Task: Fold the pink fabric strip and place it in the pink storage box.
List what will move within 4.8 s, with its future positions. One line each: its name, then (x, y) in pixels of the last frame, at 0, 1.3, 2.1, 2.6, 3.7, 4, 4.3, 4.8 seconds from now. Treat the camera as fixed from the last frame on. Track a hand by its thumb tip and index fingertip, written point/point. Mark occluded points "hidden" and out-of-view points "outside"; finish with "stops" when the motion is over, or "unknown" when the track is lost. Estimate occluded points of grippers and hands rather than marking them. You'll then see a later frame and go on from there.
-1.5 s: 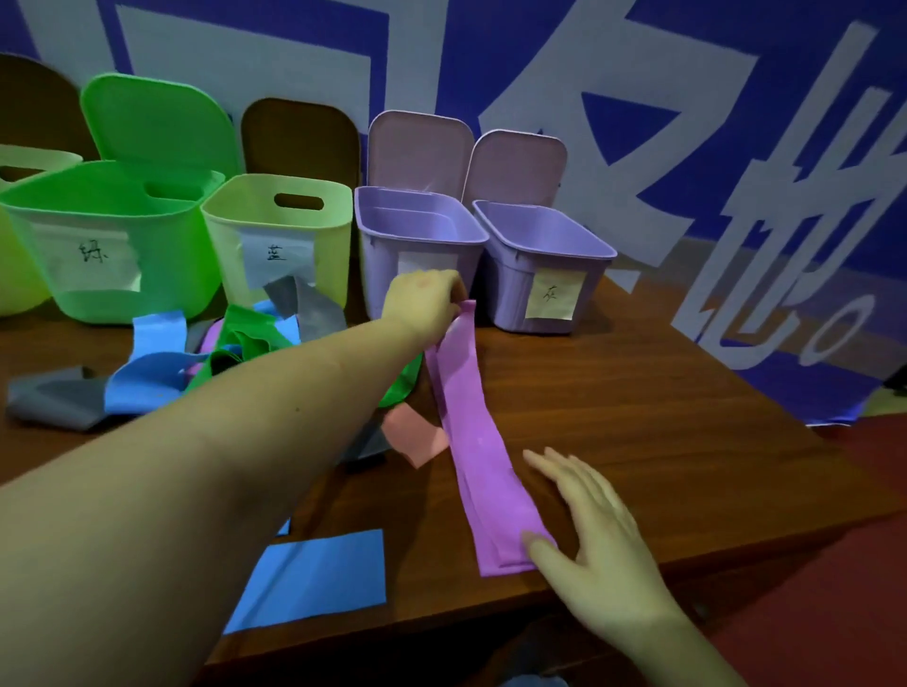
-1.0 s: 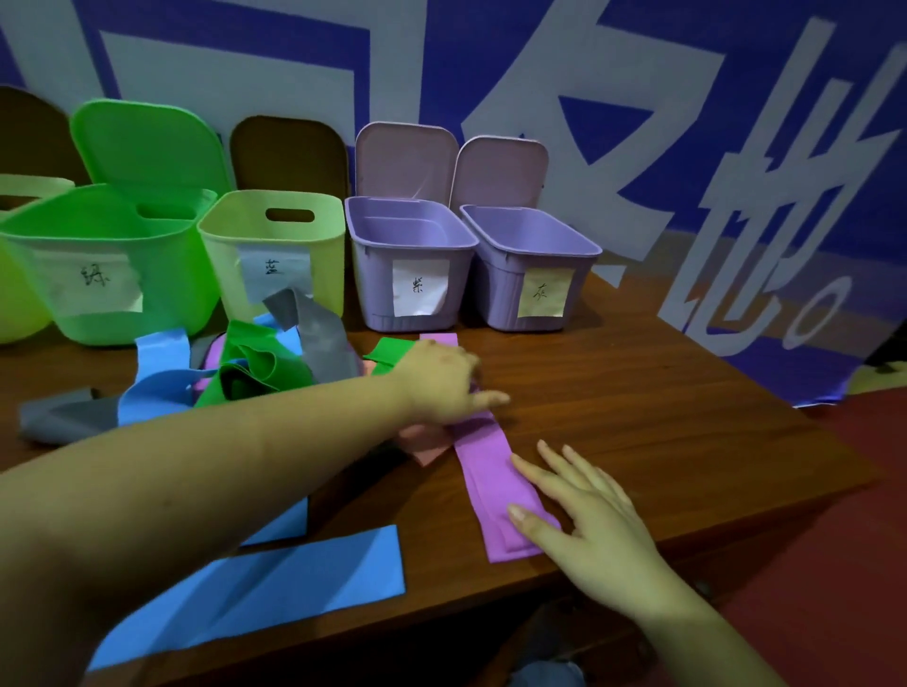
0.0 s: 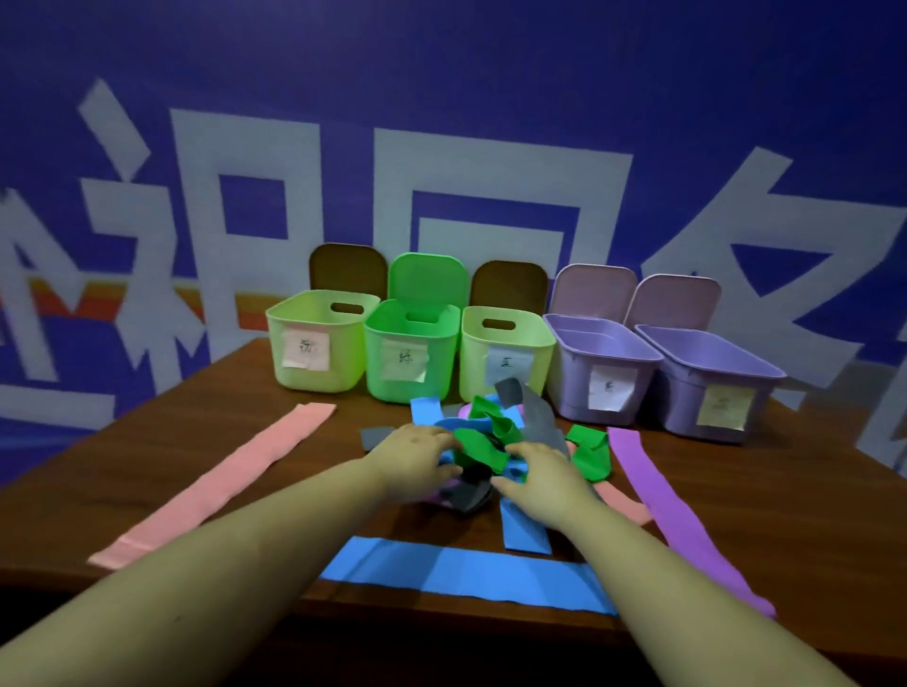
green fabric strip: (479, 450) (504, 355) (420, 490) (409, 541) (337, 474) (321, 480) (321, 482) (309, 480)
left hand: (461, 467)/(460, 443) (481, 373)/(485, 369) (383, 493)/(336, 494) (339, 529)/(321, 529) (276, 524)/(246, 534) (272, 524)/(247, 517) (342, 426)/(328, 417) (364, 403)/(364, 403)
right hand: (491, 476)/(506, 442) (557, 252)/(551, 258) (540, 444)/(535, 444) (528, 530)/(532, 512) (428, 374)/(431, 354) (411, 374)/(413, 358) (384, 373)/(382, 361) (382, 405)/(393, 394)

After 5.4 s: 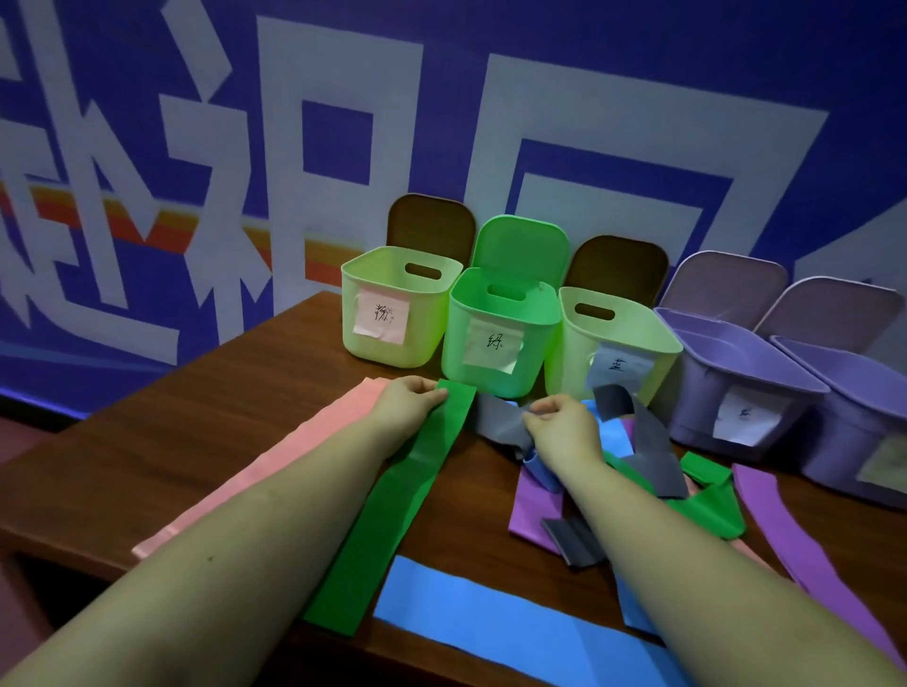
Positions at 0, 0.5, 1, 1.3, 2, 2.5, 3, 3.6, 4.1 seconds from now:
green fabric strip: (401, 493) (419, 511) (453, 566) stops
gray fabric strip: (503, 422) (555, 424) (561, 434) (569, 436) (562, 441) (564, 401) (559, 373) (666, 491) (656, 632)
left hand: (447, 390)/(448, 393) (451, 418)/(450, 402) (542, 426)/(539, 395) (544, 434)/(529, 408) (533, 435)/(503, 408) (533, 351)/(538, 344) (540, 167)/(543, 162) (480, 392)/(490, 367) (469, 524)/(474, 522)
right hand: (528, 412)/(529, 410) (577, 401)/(586, 392) (560, 397)/(561, 384) (567, 402)/(567, 391) (572, 420)/(577, 402) (554, 415)/(572, 409) (532, 376)/(537, 380) (694, 506)/(718, 496) (782, 674)/(819, 677)

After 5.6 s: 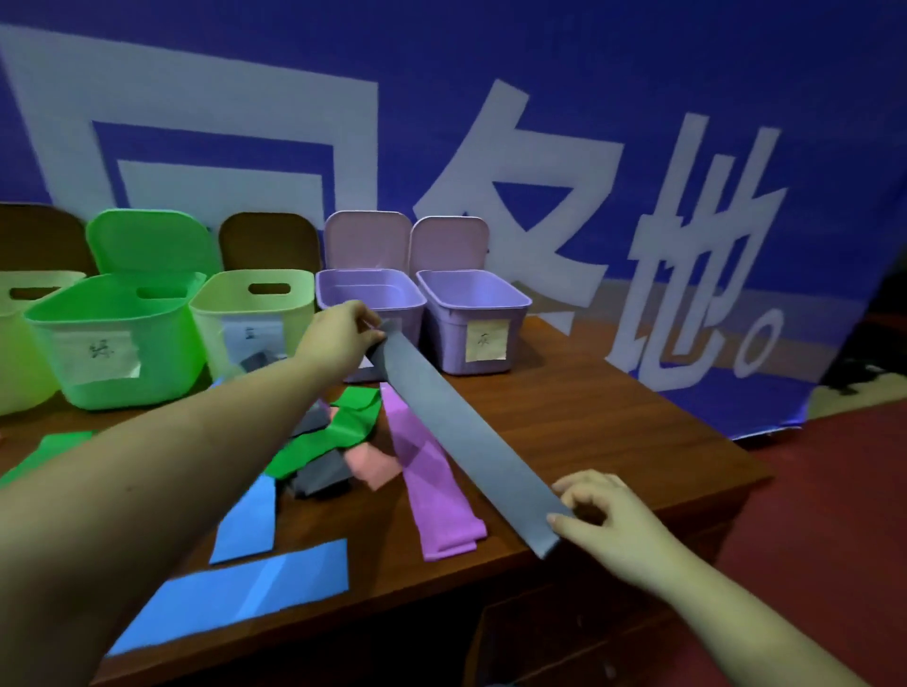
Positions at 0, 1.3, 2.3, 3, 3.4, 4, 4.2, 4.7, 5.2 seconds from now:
gray fabric strip: (468, 436) (544, 461) (539, 436) stops
green fabric strip: (254, 439) (254, 439) (254, 439) (255, 437) (236, 371) (172, 400) (181, 423) (99, 658) outside
left hand: (381, 333)/(373, 327) (511, 401)/(484, 388) (157, 508)/(149, 466) (238, 442)/(237, 412) (229, 387)/(223, 371) (145, 398)/(133, 412) (131, 423)/(142, 440) outside outside
right hand: (548, 525)/(567, 533) (588, 503)/(574, 463) (265, 507)/(283, 444) (251, 445)/(256, 416) (230, 352)/(230, 349) (201, 349)/(202, 373) (209, 348)/(132, 401) (90, 603)/(92, 595) (192, 608)/(227, 554)

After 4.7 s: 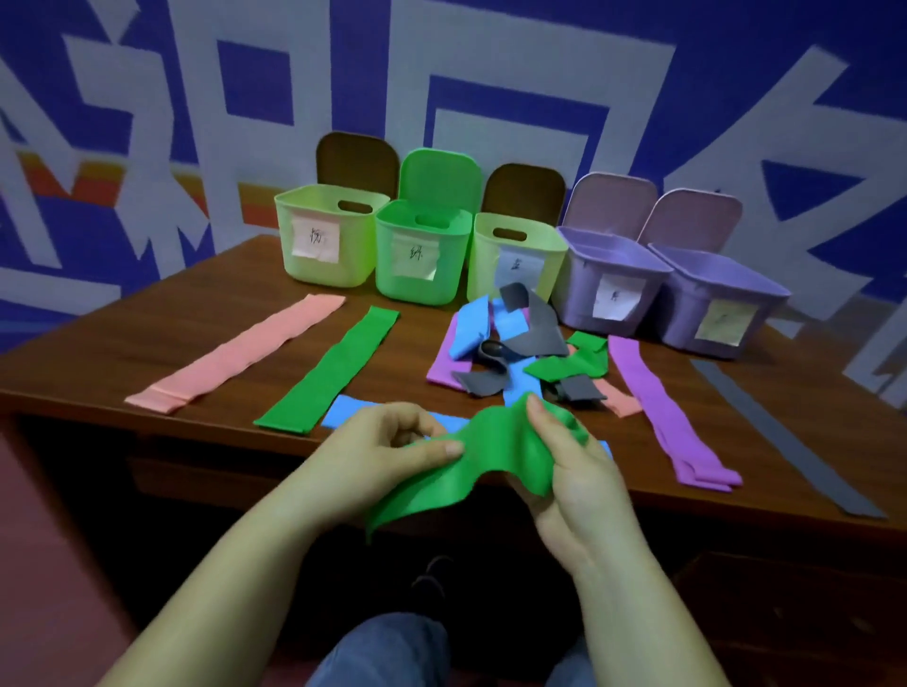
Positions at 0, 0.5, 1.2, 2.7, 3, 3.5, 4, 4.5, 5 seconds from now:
green fabric strip: (489, 446) (496, 482) (447, 409) (334, 330) (327, 346) (330, 349) (350, 344) stops
blue fabric strip: (471, 327) (471, 327) (471, 327) (471, 327) (471, 327) (471, 327) (471, 327) (473, 324) (468, 303)
left hand: (470, 453)/(450, 457) (407, 467)/(405, 456) (312, 376)/(309, 357) (297, 384)/(280, 379) (292, 399)/(287, 376) (321, 386)/(320, 362) (448, 368)/(446, 337) (469, 344)/(465, 332) (460, 256)/(470, 255)
right hand: (515, 403)/(507, 401) (553, 437)/(580, 409) (570, 435)/(581, 398) (398, 268)/(406, 262) (382, 295)/(395, 284) (349, 348)/(363, 325) (471, 342)/(484, 306) (492, 341)/(497, 321) (468, 284)/(475, 278)

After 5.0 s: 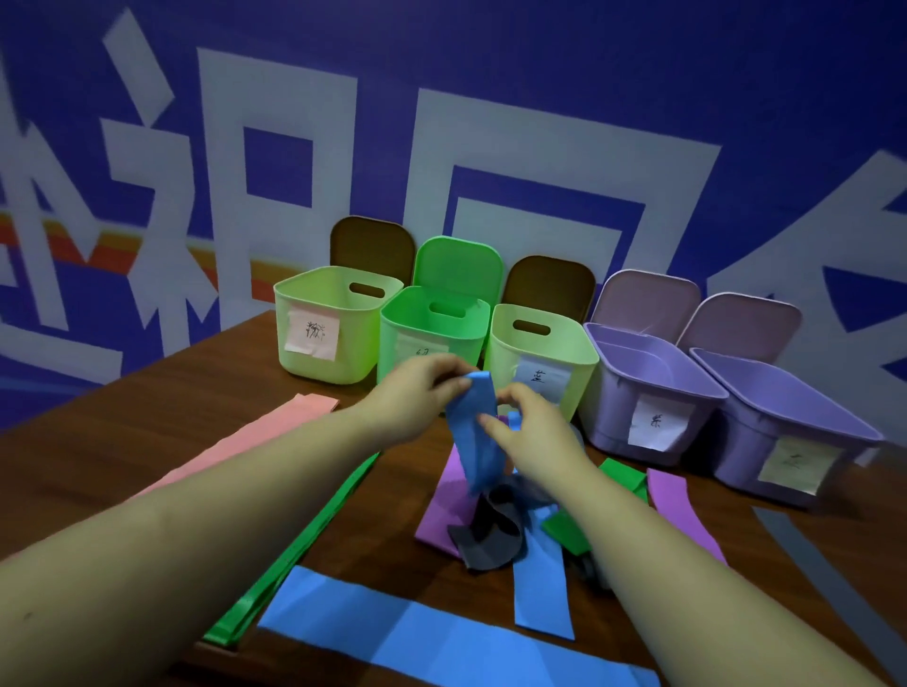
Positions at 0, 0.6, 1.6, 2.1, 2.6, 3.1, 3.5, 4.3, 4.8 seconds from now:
blue fabric strip: (476, 429) (415, 398) (467, 550) (488, 617) (470, 653) (463, 648) (509, 660) (509, 667) (509, 667)
blue fabric strip: (453, 644) (453, 644) (453, 644) (453, 644) (453, 644) (461, 640) (505, 653) hidden hidden
gray fabric strip with print: (495, 524) (495, 524) (495, 524) (495, 524) (495, 524) (495, 524) (495, 524) (495, 524) (505, 498)
left hand: (468, 380)/(480, 379) (338, 344)/(346, 328) (351, 443)/(354, 445) (315, 556)/(295, 554) (296, 592)/(289, 567) (367, 608)/(353, 585) (403, 609)/(392, 593) (463, 579)/(469, 540) (488, 538)/(485, 535)
right hand: (477, 412)/(486, 402) (440, 412)/(449, 416) (576, 537)/(568, 532) (685, 682)/(677, 669) outside (611, 682)/(630, 678) outside/(681, 682) (541, 576)/(550, 539) (531, 485)/(534, 474)

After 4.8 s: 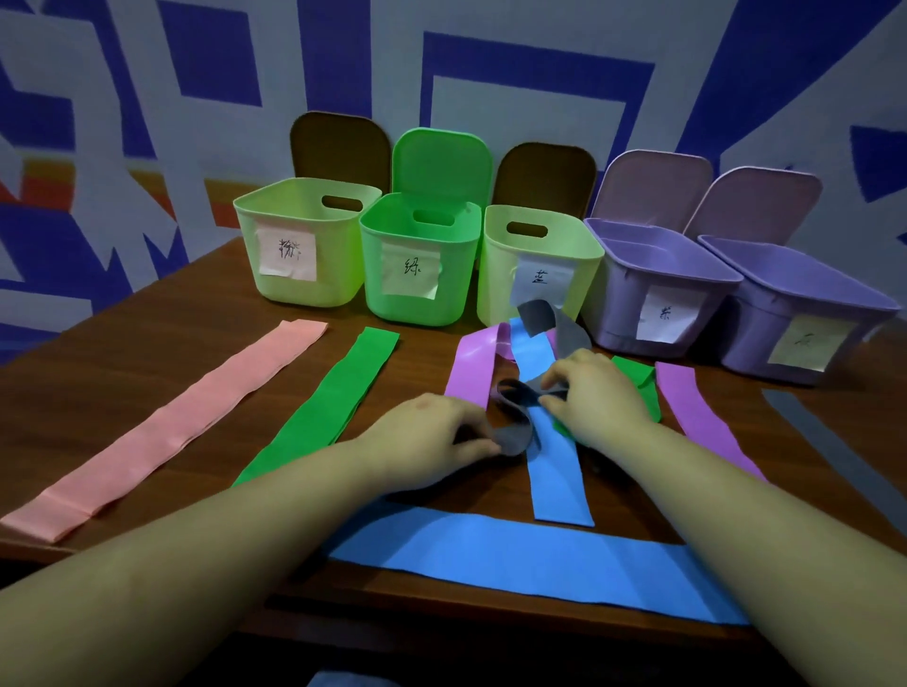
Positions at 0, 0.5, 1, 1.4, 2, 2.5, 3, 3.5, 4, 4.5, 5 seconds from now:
gray fabric strip with print: (514, 404) (516, 318) (523, 427) (514, 496) (513, 486) (546, 424) (647, 421) (787, 449) (903, 480) (899, 511) (894, 513)
left hand: (502, 442)/(497, 441) (424, 260)/(427, 277) (386, 348)/(377, 368) (370, 464)/(358, 448) (377, 448)/(364, 449) (389, 365)/(381, 375) (494, 316)/(484, 324) (652, 321)/(636, 303) (772, 343)/(758, 337) (781, 371)/(781, 372) (799, 395)/(775, 371)
right hand: (540, 389)/(541, 378) (603, 288)/(601, 286) (607, 410)/(600, 407) (593, 493)/(583, 479) (606, 534)/(629, 515) (650, 459)/(678, 480) (749, 467)/(783, 502) (899, 517)/outside outside outside outside

